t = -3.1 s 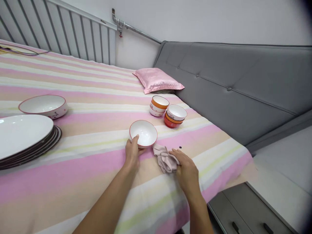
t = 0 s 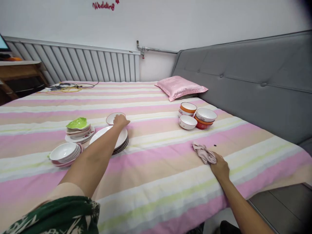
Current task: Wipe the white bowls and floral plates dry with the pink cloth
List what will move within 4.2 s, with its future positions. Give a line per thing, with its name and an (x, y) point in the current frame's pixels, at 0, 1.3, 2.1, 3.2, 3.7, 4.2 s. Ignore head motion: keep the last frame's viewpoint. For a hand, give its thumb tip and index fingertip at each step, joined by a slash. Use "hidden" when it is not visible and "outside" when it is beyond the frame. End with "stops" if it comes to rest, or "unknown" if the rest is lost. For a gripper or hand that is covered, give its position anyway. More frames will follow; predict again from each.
white floral bowl with red foot: (115, 119) (169, 137) (149, 130) (153, 128) (151, 126) (150, 124)
pink cloth: (204, 153) (205, 148) (163, 121) (177, 128) (174, 122) (166, 117)
left hand: (129, 117)/(126, 115) (168, 133)/(170, 134) (146, 123)/(145, 121) (155, 121)/(157, 121) unknown
right hand: (212, 158)/(209, 152) (217, 141)/(217, 140) (147, 117)/(144, 117) (154, 120)/(152, 115) (153, 117)/(153, 110) (151, 114)/(150, 109)

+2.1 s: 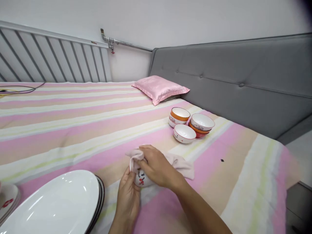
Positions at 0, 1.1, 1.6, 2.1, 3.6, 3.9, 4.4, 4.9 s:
white floral bowl with red foot: (143, 175) (173, 197) (153, 165) (143, 151) (145, 151) (145, 151) (146, 147) (145, 147)
pink cloth: (173, 163) (201, 174) (189, 157) (172, 148) (169, 150) (169, 150) (173, 153) (172, 153)
left hand: (137, 167)/(135, 159) (160, 171)/(161, 165) unknown
right hand: (140, 159)/(133, 159) (158, 169)/(151, 156) (149, 154)/(149, 142) (144, 145)/(140, 134) (146, 150)/(139, 140) (145, 153)/(138, 141) (155, 137)/(149, 137) (155, 137)/(149, 137)

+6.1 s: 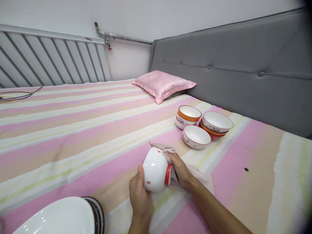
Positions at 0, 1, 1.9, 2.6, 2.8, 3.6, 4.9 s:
white floral bowl with red foot: (156, 170) (159, 167) (167, 159) (157, 168) (154, 171) (160, 158) (153, 170)
pink cloth: (194, 174) (195, 174) (181, 180) (193, 174) (191, 173) (181, 181) (191, 174)
left hand: (143, 165)/(152, 169) (146, 167)/(157, 170) (163, 170)/(166, 168) (151, 165)/(155, 165) (150, 165)/(153, 165) (163, 173)/(152, 159) (149, 165)/(152, 164)
right hand: (165, 151)/(157, 151) (162, 159)/(156, 144) (174, 145)/(168, 144) (159, 169)/(151, 152) (158, 177)/(146, 160) (167, 152)/(166, 136) (157, 173)/(148, 157)

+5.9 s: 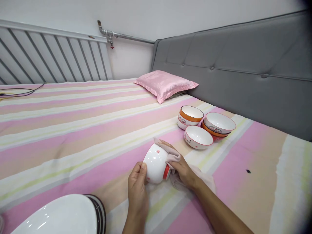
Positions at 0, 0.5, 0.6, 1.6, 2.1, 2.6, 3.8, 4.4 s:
white floral bowl with red foot: (156, 164) (154, 172) (154, 173) (156, 165) (155, 170) (166, 156) (156, 169) (159, 167)
pink cloth: (179, 178) (192, 174) (192, 174) (193, 172) (194, 174) (182, 178) (194, 173) (193, 172)
left hand: (146, 162)/(150, 169) (146, 163)/(148, 169) (147, 163)/(149, 170) (146, 162)/(150, 170) (147, 162)/(150, 168) (158, 167)/(159, 161) (148, 163)/(153, 167) (149, 163)/(153, 172)
right hand: (167, 160)/(160, 143) (158, 182)/(146, 162) (158, 180)/(146, 162) (165, 162)/(159, 145) (160, 179)/(148, 158) (174, 151)/(170, 136) (159, 171)/(150, 154) (167, 155)/(160, 144)

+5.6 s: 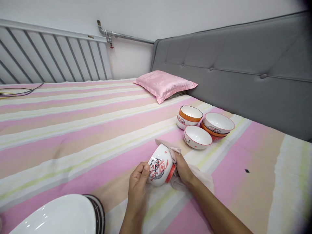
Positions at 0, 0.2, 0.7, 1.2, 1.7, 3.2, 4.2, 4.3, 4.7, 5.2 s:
white floral bowl with red foot: (161, 166) (155, 166) (152, 172) (163, 157) (164, 160) (164, 162) (151, 181) (151, 181) (155, 170) (153, 162)
pink cloth: (192, 173) (192, 173) (190, 173) (181, 180) (181, 180) (195, 174) (189, 174) (189, 174) (191, 173) (190, 171)
left hand: (150, 163)/(153, 173) (146, 162)/(149, 171) (144, 162)/(148, 162) (157, 167)/(158, 160) (163, 171)/(166, 173) (158, 166)/(165, 171) (148, 167)/(150, 164) (149, 166)/(152, 162) (146, 164)/(152, 165) (138, 165)/(142, 156)

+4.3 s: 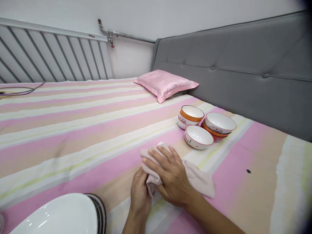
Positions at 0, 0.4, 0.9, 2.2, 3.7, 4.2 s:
white floral bowl with red foot: (153, 180) (156, 169) (154, 162) (147, 157) (152, 161) (149, 159)
pink cloth: (192, 174) (193, 172) (192, 171) (186, 171) (190, 171) (169, 168)
left hand: (150, 166)/(154, 162) (148, 163)/(154, 164) (139, 164)/(143, 155) (131, 163)/(134, 150) (138, 164)/(141, 152) (135, 164)/(137, 151)
right hand: (152, 180)/(143, 162) (166, 157)/(159, 145) (173, 146)/(165, 137) (160, 163)/(163, 141) (167, 154)/(169, 136) (162, 164)/(166, 138)

